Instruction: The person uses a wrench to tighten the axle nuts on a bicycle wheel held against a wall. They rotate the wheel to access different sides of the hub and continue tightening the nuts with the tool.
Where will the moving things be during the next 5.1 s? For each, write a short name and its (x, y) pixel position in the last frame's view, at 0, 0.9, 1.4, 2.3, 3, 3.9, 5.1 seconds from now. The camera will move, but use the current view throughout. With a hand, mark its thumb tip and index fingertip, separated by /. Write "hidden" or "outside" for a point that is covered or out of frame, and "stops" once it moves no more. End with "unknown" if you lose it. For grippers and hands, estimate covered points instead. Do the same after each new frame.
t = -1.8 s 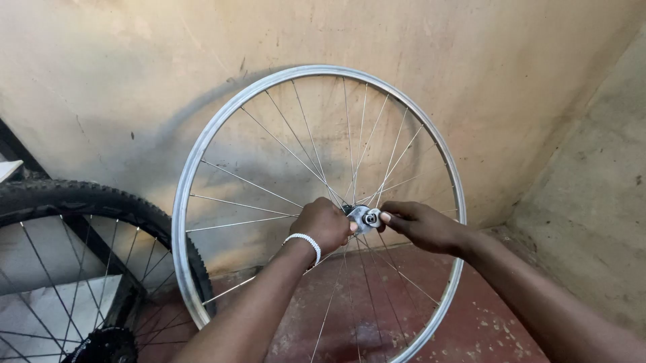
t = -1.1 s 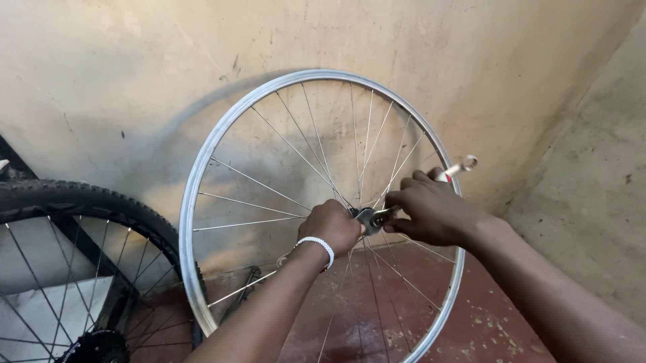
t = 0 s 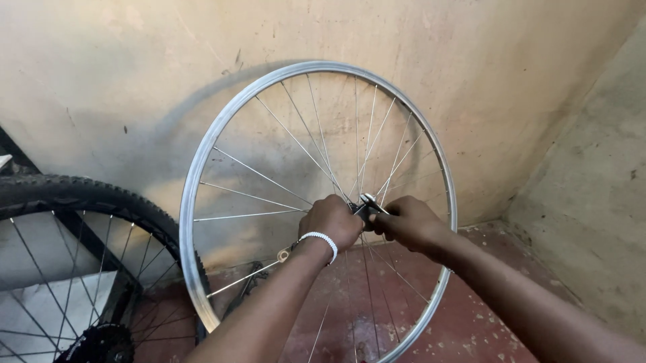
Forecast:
silver spoked bicycle wheel without tire: (353, 210) (349, 211) (345, 214) (345, 225) (339, 223) (343, 225) (349, 219)
silver combination wrench with red band: (378, 207) (373, 212) (409, 220) (383, 263) (360, 266) (370, 289) (373, 281)
flat cone wrench with black handle: (326, 233) (323, 233) (323, 235) (328, 243) (320, 245) (317, 244) (324, 250)
left hand: (352, 223)/(348, 228) (352, 227)/(343, 226) (349, 229)/(344, 224) (347, 240)/(349, 240) (336, 241)/(338, 240) (344, 244)/(336, 227) (352, 240)/(365, 218)
right hand: (372, 219)/(377, 234) (365, 218)/(380, 233) (366, 232)/(388, 230) (368, 232)/(362, 239) (351, 234)/(359, 240) (364, 262)/(367, 254) (370, 243)/(367, 250)

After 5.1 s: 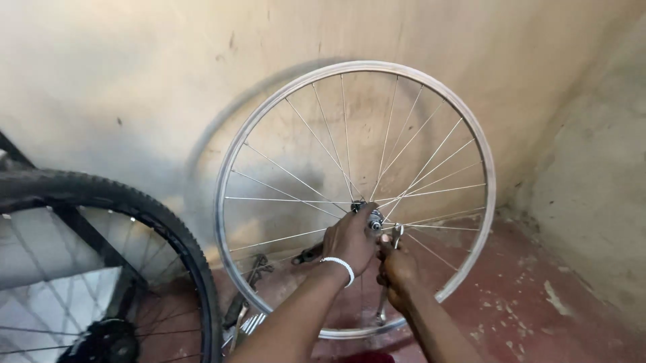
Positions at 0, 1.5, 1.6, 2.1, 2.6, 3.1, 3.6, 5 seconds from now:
silver spoked bicycle wheel without tire: (362, 211) (386, 239) (385, 238) (384, 259) (392, 250) (376, 211) (363, 217) (359, 235)
silver combination wrench with red band: (388, 274) (456, 315) (460, 320) (567, 267) (619, 256) (500, 240) (470, 233) (443, 237)
flat cone wrench with black handle: (336, 242) (328, 254) (328, 253) (338, 270) (335, 269) (332, 268) (312, 267) (308, 268)
left hand: (365, 232)/(379, 210) (372, 264)/(361, 194) (372, 255)/(358, 199) (372, 262)/(365, 233) (370, 246)/(368, 261) (366, 220)/(363, 223) (351, 225)/(347, 228) (341, 239)/(337, 238)
right hand: (383, 235)/(380, 242) (405, 243)/(399, 258) (404, 248)/(405, 259) (490, 257)/(496, 276) (591, 183)/(559, 204) (454, 208)/(449, 237) (426, 227)/(417, 236) (413, 237)/(404, 247)

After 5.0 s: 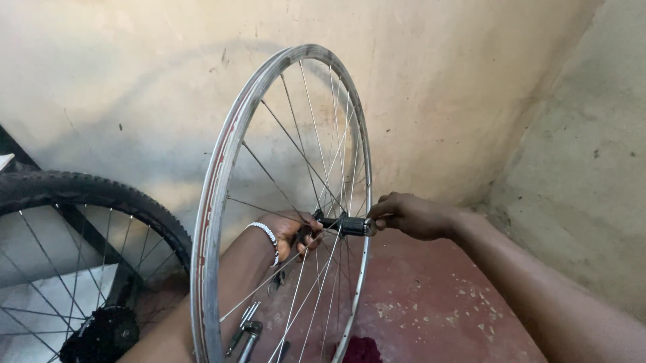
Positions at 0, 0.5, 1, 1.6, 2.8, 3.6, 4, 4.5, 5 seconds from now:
silver spoked bicycle wheel without tire: (333, 224) (333, 221) (334, 221) (334, 222) (340, 246) (344, 249) (348, 251) (335, 225) (329, 212)
silver combination wrench with red band: (399, 222) (399, 221) (398, 223) (397, 222) (478, 199) (527, 198) (551, 239) (469, 248) (428, 274)
flat cone wrench with black handle: (292, 254) (291, 251) (293, 252) (297, 253) (302, 262) (311, 279) (319, 294) (313, 263) (304, 239)
left hand: (320, 228)/(316, 228) (321, 227)/(314, 224) (322, 224)/(318, 223) (322, 225)/(320, 225) (329, 241)/(325, 239) (332, 242)/(325, 235) (343, 254)/(331, 247) (339, 242)/(336, 221) (326, 225)/(328, 209)
right hand: (376, 223)/(368, 232) (377, 224)/(361, 223) (377, 224)/(363, 224) (376, 224)/(363, 226) (488, 123)/(476, 163) (476, 176)/(462, 180) (506, 212)/(495, 213) (452, 255)/(457, 245) (411, 248)/(415, 244)

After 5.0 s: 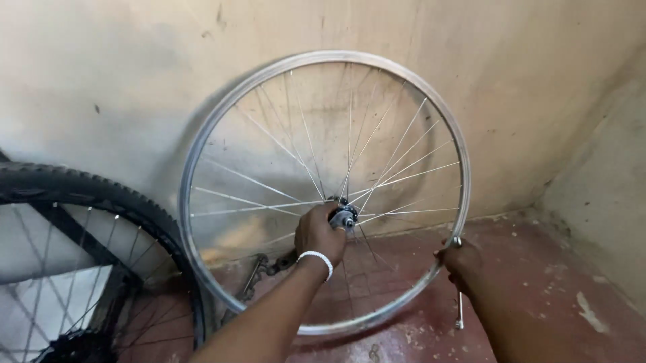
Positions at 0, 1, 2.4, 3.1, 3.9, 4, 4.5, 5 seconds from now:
silver spoked bicycle wheel without tire: (340, 210) (308, 193) stops
silver combination wrench with red band: (458, 284) (350, 241) (349, 266) (360, 286) (345, 278) (354, 290) (382, 236) (382, 228)
flat cone wrench with black handle: (308, 245) (304, 232) (302, 230) (305, 229) (298, 231) (299, 230) (303, 225) (307, 225)
left hand: (336, 228)/(339, 207) (331, 224)/(336, 218) (331, 225)/(334, 223) (327, 226)/(333, 218) (319, 226)/(333, 210) (322, 227)/(334, 210) (327, 223)/(333, 208) (333, 226)/(339, 207)
right hand: (437, 253)/(441, 248) (338, 220)/(344, 236) (344, 220)/(337, 232) (349, 234)/(351, 250) (337, 234)/(337, 240) (336, 250)/(342, 255) (356, 228)/(357, 228) (358, 225)/(355, 227)

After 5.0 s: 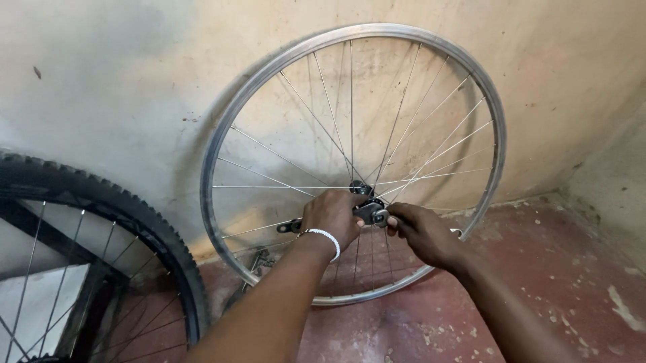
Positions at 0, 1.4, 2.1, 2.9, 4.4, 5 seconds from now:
silver combination wrench with red band: (418, 224) (395, 271) (409, 159) (402, 159) (428, 170) (433, 172)
flat cone wrench with black handle: (329, 220) (337, 215) (337, 209) (340, 206) (343, 209) (346, 207)
left hand: (361, 221)/(366, 199) (359, 217)/(377, 198) (368, 208)/(367, 199) (368, 199)/(372, 197) (376, 211)/(372, 204) (381, 211)/(379, 206)
right hand: (389, 220)/(384, 222) (399, 230)/(388, 241) (384, 200)/(398, 194) (381, 189)/(396, 191) (403, 202)/(411, 207) (406, 203)/(413, 207)

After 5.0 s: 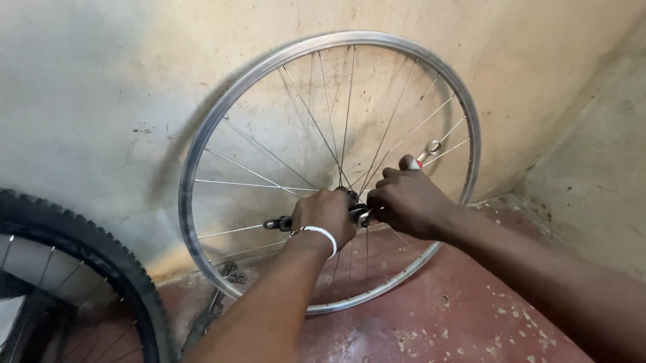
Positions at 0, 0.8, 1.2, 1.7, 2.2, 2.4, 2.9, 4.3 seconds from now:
silver spoked bicycle wheel without tire: (350, 201) (350, 201) (350, 201) (350, 201) (346, 199) (352, 206) (376, 222) (361, 232)
silver combination wrench with red band: (400, 182) (411, 183) (398, 208) (305, 112) (199, 106) (176, 109) (247, 164) (209, 185)
flat cone wrench with black handle: (315, 220) (310, 201) (311, 203) (303, 123) (199, 114) (178, 113) (245, 171) (207, 193)
left hand: (350, 223)/(348, 217) (344, 206)/(343, 200) (348, 156)/(334, 176) (346, 89)/(318, 122) (259, 100)/(232, 86) (270, 86)/(241, 88) (350, 121)/(310, 146) (290, 148)/(264, 160)
right hand: (374, 213)/(382, 217) (382, 208)/(386, 206) (373, 174)/(375, 172) (377, 144)/(370, 165) (351, 216)/(369, 219) (368, 231)/(377, 230) (401, 223)/(391, 236) (394, 238)/(384, 254)

